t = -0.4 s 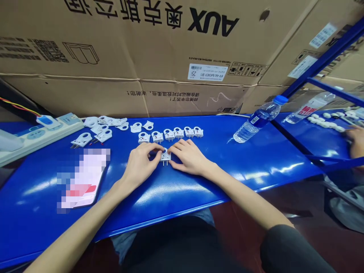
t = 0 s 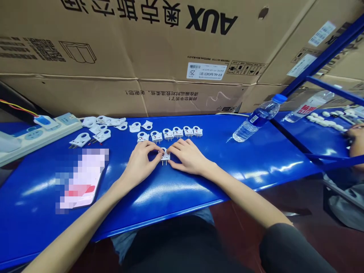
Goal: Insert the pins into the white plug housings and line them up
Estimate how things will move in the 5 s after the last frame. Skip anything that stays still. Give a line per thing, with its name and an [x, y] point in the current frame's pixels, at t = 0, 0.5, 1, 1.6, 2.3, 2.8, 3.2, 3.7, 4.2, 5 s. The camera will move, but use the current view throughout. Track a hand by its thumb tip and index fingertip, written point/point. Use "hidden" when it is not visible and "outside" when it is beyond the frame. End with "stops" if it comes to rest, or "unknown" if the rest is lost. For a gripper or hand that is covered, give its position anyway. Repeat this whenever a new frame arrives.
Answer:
white plug with ring handle: [165, 155] [164, 155] [164, 155] [164, 155] [166, 147] [163, 148] [131, 137] [131, 140] stops
left hand: [162, 152]/[163, 153] [161, 151]/[160, 153] [161, 150]/[161, 152] [160, 152]/[159, 153] [161, 155]/[164, 151] [161, 152]/[162, 150] [132, 139]/[129, 137] [130, 141]/[128, 142] [130, 141]/[129, 142] [134, 142]/[135, 136]
right hand: [169, 161]/[168, 154] [169, 160]/[167, 153] [168, 160]/[167, 154] [167, 161]/[168, 154] [169, 153]/[170, 148] [168, 155]/[168, 149] [182, 143]/[180, 131] [181, 146]/[178, 133] [184, 143]/[184, 131] [192, 141]/[188, 130]

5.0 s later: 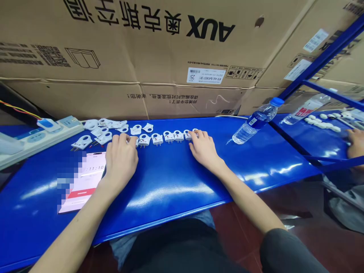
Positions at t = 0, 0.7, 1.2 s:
left hand: [135, 144]/[136, 138] [145, 146]/[144, 143] [159, 164]/[155, 151]
right hand: [192, 143]/[189, 132] [193, 144]/[191, 135] [188, 151]/[187, 138]

